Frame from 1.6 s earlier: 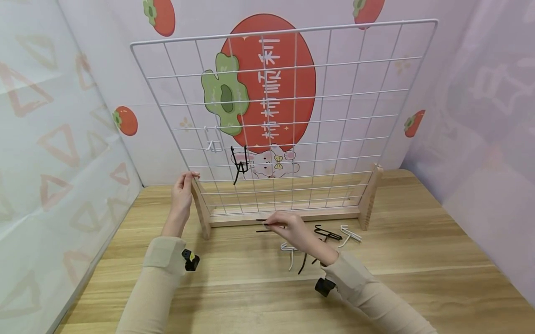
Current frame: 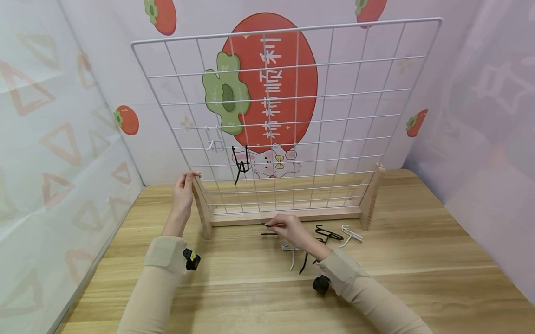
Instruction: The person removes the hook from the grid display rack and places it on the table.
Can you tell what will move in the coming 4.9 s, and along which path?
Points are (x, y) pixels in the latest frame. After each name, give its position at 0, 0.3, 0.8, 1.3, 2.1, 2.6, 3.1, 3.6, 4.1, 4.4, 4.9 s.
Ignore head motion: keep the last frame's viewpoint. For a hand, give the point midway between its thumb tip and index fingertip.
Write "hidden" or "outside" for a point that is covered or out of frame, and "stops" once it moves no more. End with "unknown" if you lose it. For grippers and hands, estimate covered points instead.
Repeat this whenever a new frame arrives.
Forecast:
black wire hook: (273, 230) (274, 231) (274, 231) (275, 233) (274, 236) (275, 237) (275, 239) (275, 240) (276, 245) stops
right hand: (268, 230) (269, 230) (269, 235) (268, 242) (267, 253) (269, 257) (270, 259) (270, 262) (269, 257) (269, 251) (266, 242)

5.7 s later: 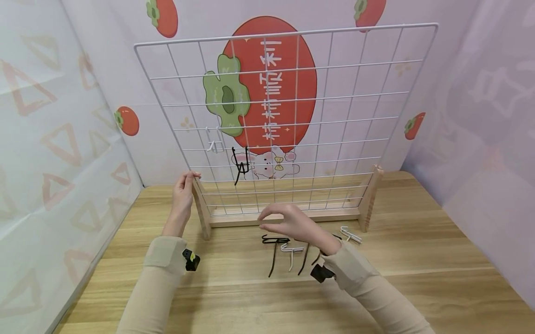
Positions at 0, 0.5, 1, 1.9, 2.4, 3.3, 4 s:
right hand: (259, 226) (255, 210) (250, 198) (238, 184) (235, 183) (234, 180) (233, 175)

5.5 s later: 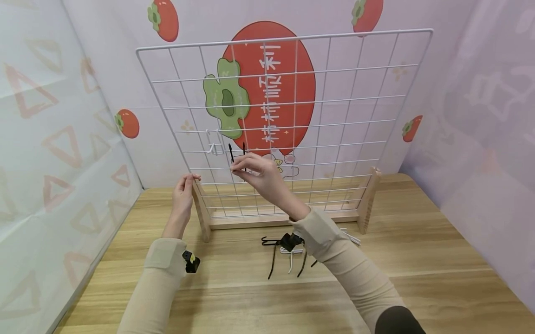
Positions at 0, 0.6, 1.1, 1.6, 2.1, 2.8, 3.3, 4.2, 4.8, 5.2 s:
black wire hook: (237, 161) (240, 167) (244, 171) (249, 180) (256, 187) (268, 196) (280, 203) (301, 214) (310, 223) (317, 230)
right hand: (233, 173) (235, 180) (240, 186) (246, 195) (254, 202) (265, 210) (277, 216) (298, 226) (308, 235) (313, 242)

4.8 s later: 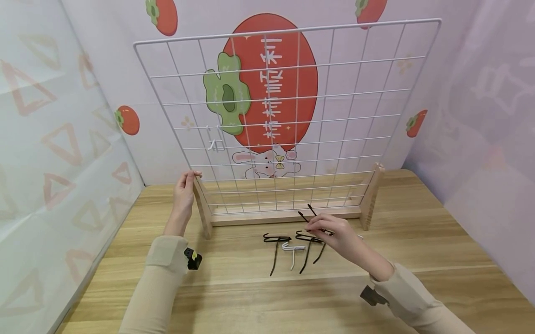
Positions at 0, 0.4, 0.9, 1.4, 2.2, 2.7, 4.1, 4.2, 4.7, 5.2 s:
black wire hook: (313, 221) (320, 228) (328, 236) (336, 247) (340, 253) (340, 254) (337, 256) (337, 256) (335, 262) (333, 266)
right hand: (311, 233) (316, 240) (325, 249) (332, 257) (334, 268) (334, 271) (329, 276) (329, 276) (325, 276) (321, 269)

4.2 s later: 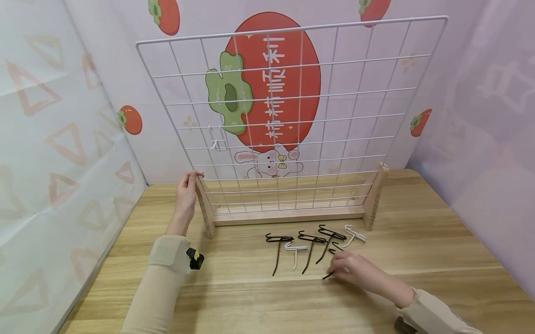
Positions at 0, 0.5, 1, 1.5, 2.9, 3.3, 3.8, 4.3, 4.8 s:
black wire hook: (340, 257) (337, 262) (335, 274) stops
right hand: (331, 277) (328, 276) (324, 269) (316, 254) (271, 217) (257, 207) (241, 190) (233, 174) (222, 159)

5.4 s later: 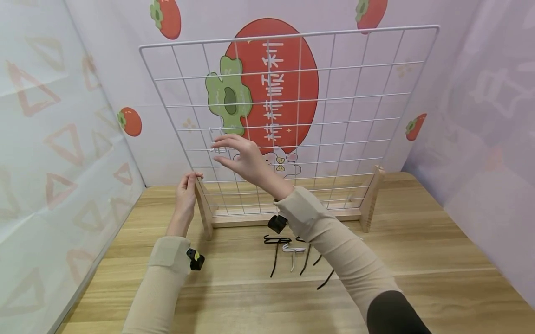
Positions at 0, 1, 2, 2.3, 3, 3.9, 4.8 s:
white wire hook: (217, 144) (217, 144) (215, 138) (216, 136) (220, 141) (231, 154) (244, 174)
right hand: (212, 152) (210, 152) (208, 144) (210, 144) (214, 148) (229, 162) (241, 184)

